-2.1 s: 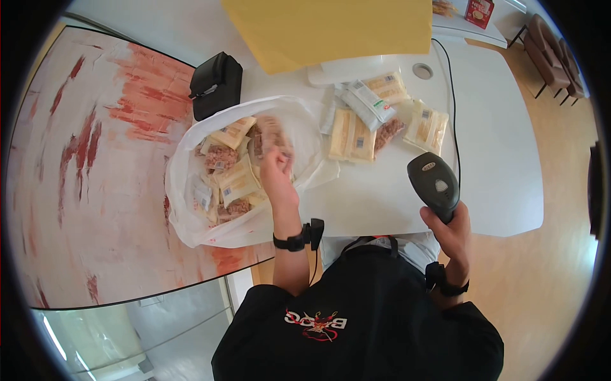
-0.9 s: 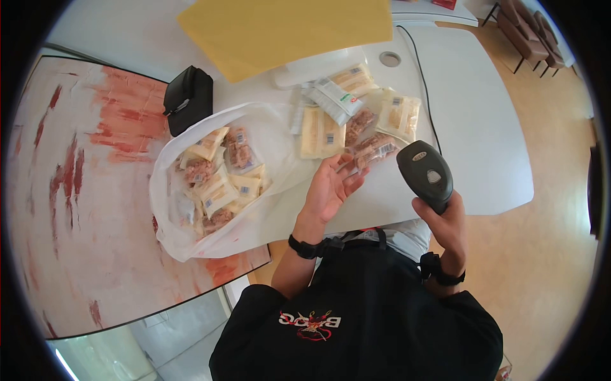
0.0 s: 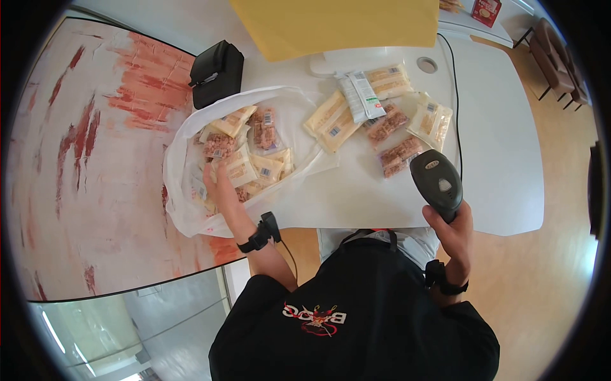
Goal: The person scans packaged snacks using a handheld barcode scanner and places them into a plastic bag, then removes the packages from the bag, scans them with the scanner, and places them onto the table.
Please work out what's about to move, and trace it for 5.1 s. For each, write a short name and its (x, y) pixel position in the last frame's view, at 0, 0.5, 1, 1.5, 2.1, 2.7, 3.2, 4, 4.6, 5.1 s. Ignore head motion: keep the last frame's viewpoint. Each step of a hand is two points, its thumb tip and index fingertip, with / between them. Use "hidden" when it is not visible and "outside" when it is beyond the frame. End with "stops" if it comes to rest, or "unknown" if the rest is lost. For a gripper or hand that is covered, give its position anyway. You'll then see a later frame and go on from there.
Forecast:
black handheld barcode scanner: (437, 184) (431, 184) (410, 198) (415, 198) (424, 190) (422, 188) (410, 189) (411, 186) (424, 169) (434, 156)
pale yellow snack packet: (240, 169) (242, 165) (319, 161) (360, 148) (394, 131) stops
pale yellow snack packet: (266, 170) (266, 170) (266, 170) (266, 170) (266, 170) (266, 170) (265, 169) (351, 152) (343, 102) (389, 89)
left hand: (222, 162)/(210, 162) (236, 166)/(218, 162) (307, 169)/(292, 148) (347, 153)/(345, 140) (368, 138)/(339, 121) (275, 144)/(258, 135) (262, 174)/(246, 166) (326, 154)/(340, 146) (329, 100)/(336, 92) (384, 89)/(367, 66)
right hand: (426, 211)/(431, 199) (421, 211)/(426, 198) (405, 229)/(408, 203) (411, 230)/(415, 205) (417, 219)/(421, 198) (415, 214)/(420, 197) (407, 216)/(411, 195) (404, 215)/(407, 196) (410, 194)/(415, 193) (421, 178)/(422, 171)

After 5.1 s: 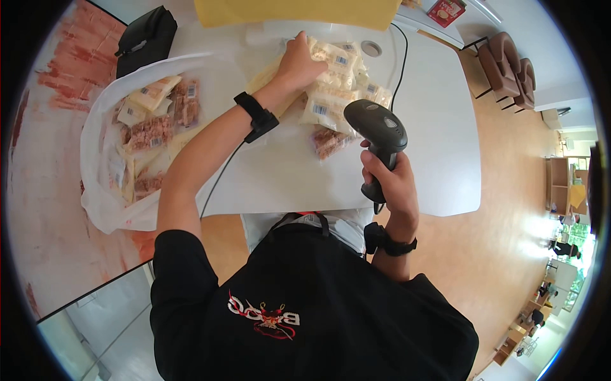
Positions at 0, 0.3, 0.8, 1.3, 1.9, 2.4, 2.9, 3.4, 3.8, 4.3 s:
black handheld barcode scanner: (379, 133) (375, 129) (372, 129) (369, 123) (377, 130) (377, 134) (379, 135) (368, 142) (373, 138) (372, 139)
clear packet of brown snack: (186, 103) (186, 103) (186, 103) (186, 103) (183, 99) (183, 95) (227, 76) (246, 81) (270, 114) (261, 120)
left hand: (326, 64)/(311, 40) (330, 74)/(320, 48) (267, 38)/(263, 29) (172, 107)/(183, 94) (174, 114)/(184, 98) (195, 107)/(195, 105) (212, 106)/(221, 108) (221, 111)/(237, 108) (252, 100)/(259, 112) (155, 86)/(154, 84)
right hand: (365, 155)/(364, 149) (363, 147)/(361, 142) (360, 145)/(357, 142) (356, 142)/(354, 138) (365, 151)/(363, 145) (365, 154)/(363, 150) (364, 161)/(364, 153) (352, 173)/(355, 160) (358, 165)/(358, 168) (358, 164)/(358, 157)

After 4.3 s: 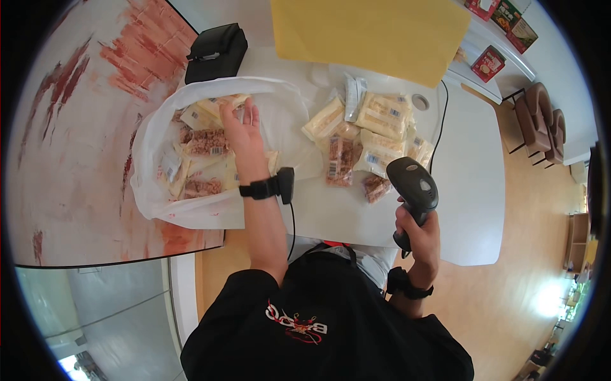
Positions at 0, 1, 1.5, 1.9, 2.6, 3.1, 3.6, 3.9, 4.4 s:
pale yellow snack packet: (225, 105) (345, 141) (346, 106) (359, 113) stops
clear packet of brown snack: (205, 143) (205, 143) (205, 143) (205, 143) (215, 138) (325, 129) (359, 148) (310, 125) (349, 118)
left hand: (229, 101)/(226, 98) (309, 141)/(297, 113) (314, 114)/(297, 104) (251, 123)/(257, 122) (225, 143)/(233, 138) (300, 135)/(301, 142) (341, 146)/(337, 160) (302, 132)/(300, 132) (280, 118)/(276, 116)
right hand: (399, 209)/(399, 202) (397, 223)/(400, 208) (402, 216)/(405, 216) (403, 218)/(407, 203) (399, 218)/(402, 204) (399, 216)/(402, 215) (392, 226)/(397, 206) (398, 221)/(402, 204) (399, 219)/(403, 204)

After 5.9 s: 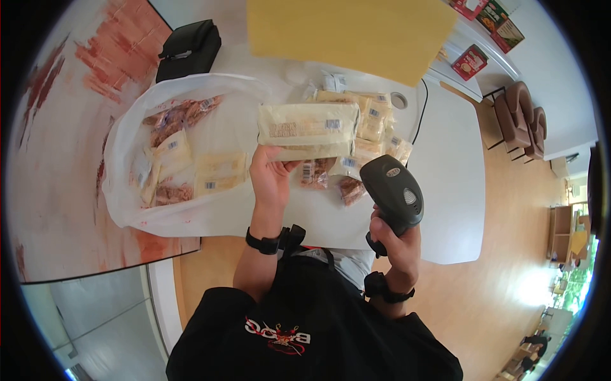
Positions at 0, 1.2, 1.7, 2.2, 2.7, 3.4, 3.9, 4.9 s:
black handheld barcode scanner: (392, 194) (452, 153) (440, 153) (422, 151) (420, 152) (420, 155) (424, 155) (431, 153)
pale yellow snack packet: (308, 130) (378, 109) (375, 120) (370, 121) (370, 121) (370, 121) hidden hidden
pale yellow snack packet: (220, 172) (220, 172) (220, 173) (221, 173) (221, 174) (286, 101) (354, 112) (361, 120)
left hand: (272, 145)/(283, 129) (388, 113)/(386, 90) (373, 184)/(383, 127) (372, 181)/(380, 126) (236, 156)/(230, 141) (302, 111)/(294, 93) (354, 104)/(359, 106) (369, 186)/(379, 132)
right hand: (373, 222)/(377, 204) (449, 171)/(440, 163) (439, 170)/(430, 161) (425, 172)/(413, 161) (425, 173)/(412, 162) (425, 175)/(411, 164) (423, 175)/(415, 168) (432, 172)/(420, 163)

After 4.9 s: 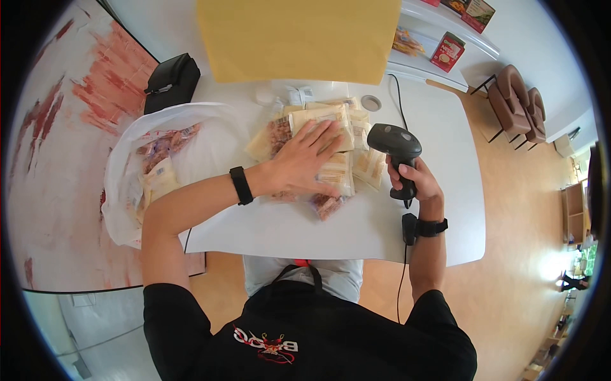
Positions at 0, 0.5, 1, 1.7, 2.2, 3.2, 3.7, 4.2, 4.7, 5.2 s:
black handheld barcode scanner: (397, 148) (389, 150) (387, 150) (387, 149) (392, 152) (420, 138) (447, 138) (442, 135) (417, 137) (411, 139)
purple-edged packet of brown snack: (179, 138) (179, 138) (179, 138) (196, 134) (280, 117) (333, 119) (380, 123) (390, 133) (379, 125) (379, 125)
left hand: (336, 192)/(340, 136) (334, 189)/(338, 136) (197, 132)/(195, 127) (205, 137)/(197, 135) (271, 94)/(306, 111) (346, 116)/(343, 111) (391, 126)/(387, 118) (389, 141)/(393, 137) (365, 145)/(369, 125) (175, 145)/(169, 141)
right hand: (400, 168)/(389, 161) (392, 168)/(383, 163) (392, 169)/(382, 164) (392, 170)/(383, 164) (397, 173)/(385, 165) (415, 153)/(410, 150) (437, 140)/(436, 144) (433, 139)/(430, 142) (413, 146)/(411, 149) (406, 150)/(405, 151)

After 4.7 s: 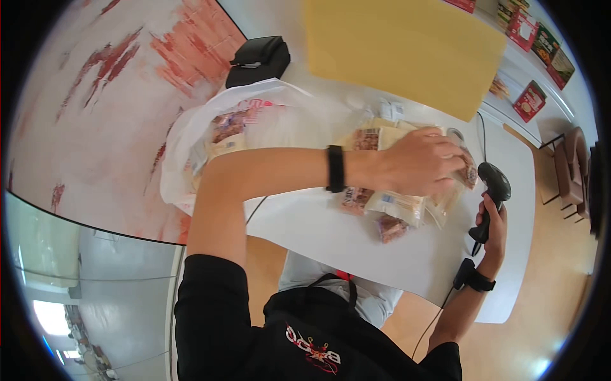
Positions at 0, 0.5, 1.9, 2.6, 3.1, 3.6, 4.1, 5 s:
black handheld barcode scanner: (493, 187) (487, 186) (486, 187) (471, 203) (510, 202) (483, 196) (478, 194) (479, 199)
white snack pouch with red logo: hidden hidden (292, 148) (421, 130) (457, 153) (459, 188) (458, 223) (458, 223)
pale yellow snack packet: (228, 147) (228, 147) (228, 147) (228, 147) (228, 147) (228, 147) (235, 160) (376, 144)
left hand: (453, 183)/(460, 164) (254, 124)/(247, 118) (313, 136)/(308, 132) (436, 129)/(437, 122) (461, 155)/(455, 138) (415, 147)/(415, 128) (250, 143)/(246, 121) (373, 141)/(376, 124)
right hand: (488, 195)/(484, 197) (480, 197)/(477, 197) (478, 201)/(476, 197) (464, 228)/(462, 214) (512, 226)/(494, 208) (479, 214)/(472, 204) (476, 212)/(469, 203) (477, 222)/(468, 208)

